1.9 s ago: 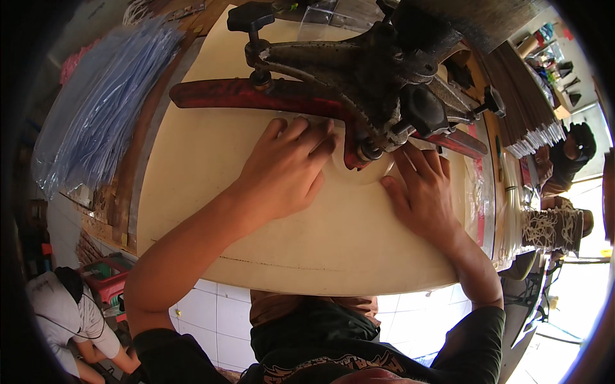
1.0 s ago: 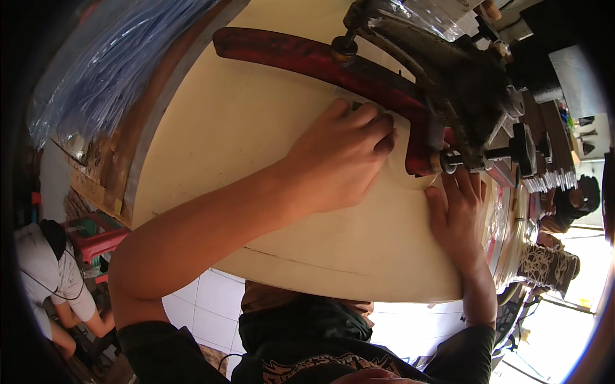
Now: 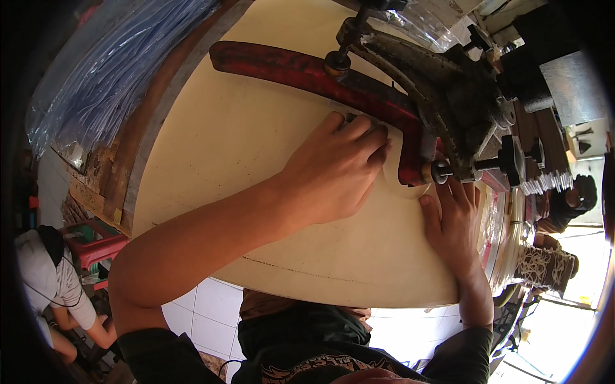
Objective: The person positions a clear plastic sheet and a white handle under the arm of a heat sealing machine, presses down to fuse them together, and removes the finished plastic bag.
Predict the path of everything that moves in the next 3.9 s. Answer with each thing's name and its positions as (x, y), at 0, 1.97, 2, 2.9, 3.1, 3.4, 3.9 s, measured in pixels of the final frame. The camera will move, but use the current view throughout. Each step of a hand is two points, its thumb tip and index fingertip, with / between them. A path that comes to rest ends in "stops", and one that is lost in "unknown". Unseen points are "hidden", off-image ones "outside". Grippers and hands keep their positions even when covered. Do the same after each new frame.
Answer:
left hand: (361, 173)/(382, 145) (348, 163)/(370, 142) (347, 164)/(371, 141) (352, 167)/(375, 147) stops

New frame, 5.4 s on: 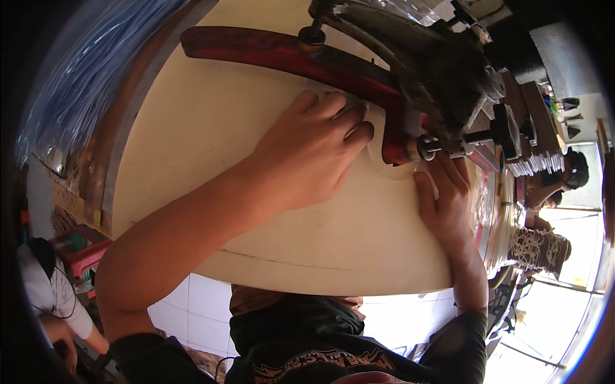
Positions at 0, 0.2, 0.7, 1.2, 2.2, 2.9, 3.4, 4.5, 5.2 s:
clear plastic bag with handle: (401, 121) (400, 121) (400, 118) (401, 119) (421, 120) stops
left hand: (337, 153)/(356, 132) (340, 153)/(358, 132) (342, 151)/(357, 131) (340, 152)/(357, 131) (334, 134)/(338, 131) (327, 124)/(330, 121) (280, 191)/(287, 173) (152, 183)/(154, 174) (147, 180)/(151, 166)
right hand: (424, 176)/(427, 149) (425, 174)/(427, 148) (425, 173)/(426, 147) (425, 173)/(427, 148) (482, 168)/(481, 196) (507, 162)/(495, 188) (525, 219)/(508, 240) (484, 248)/(468, 266) (486, 250)/(468, 266)

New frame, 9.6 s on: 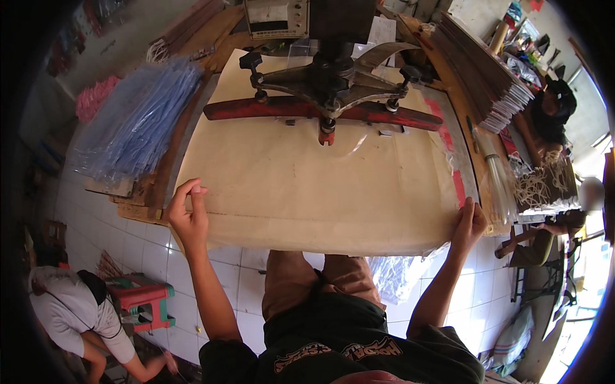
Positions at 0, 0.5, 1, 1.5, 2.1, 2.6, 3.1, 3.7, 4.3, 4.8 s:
clear plastic bag with handle: (335, 113) (335, 113) (335, 113) (333, 110) (331, 111) (332, 106) (334, 110) (334, 110) (334, 110) (323, 110)
left hand: (195, 186)/(196, 179) (201, 181)/(203, 176) (199, 183)/(201, 178) (195, 187)/(197, 184) (194, 189)/(196, 185) (292, 134)/(293, 126) (293, 127)/(300, 117) (298, 129)/(303, 117) (304, 124)/(305, 121) (287, 129)/(289, 125)
right hand: (470, 197)/(462, 219) (466, 193)/(458, 214) (394, 154)/(392, 139) (374, 136)/(372, 127) (368, 136)/(370, 133) (375, 129)/(377, 132) (373, 128)/(372, 127) (373, 128)/(372, 125) (372, 127)/(371, 127) (364, 132)/(366, 135)

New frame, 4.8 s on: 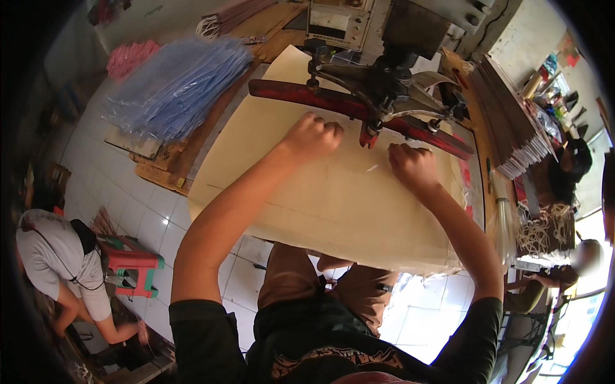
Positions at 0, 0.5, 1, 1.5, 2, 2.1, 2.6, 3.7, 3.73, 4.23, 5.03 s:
clear plastic bag with handle: (365, 123) (322, 128) (296, 179) (312, 209) (312, 206) (312, 208) (302, 209) (289, 215) (289, 215) (293, 214) (295, 210)
left hand: (325, 133)/(328, 130) (273, 129)/(275, 129) (245, 222)/(255, 219) (260, 264)/(265, 265) (252, 282)/(263, 270) (251, 277)/(270, 264) (274, 273)/(277, 257) (281, 269)/(283, 254) (282, 269)/(283, 254) (285, 268)/(286, 256) (229, 256)/(222, 254)
right hand: (395, 153)/(396, 155) (351, 157)/(350, 156) (350, 216)/(348, 209) (348, 267)/(338, 266) (345, 264)/(336, 256) (349, 260)/(337, 254) (356, 254)/(347, 253) (365, 250)/(357, 249) (365, 250)/(357, 249) (367, 250)/(357, 251) (396, 248)/(391, 234)

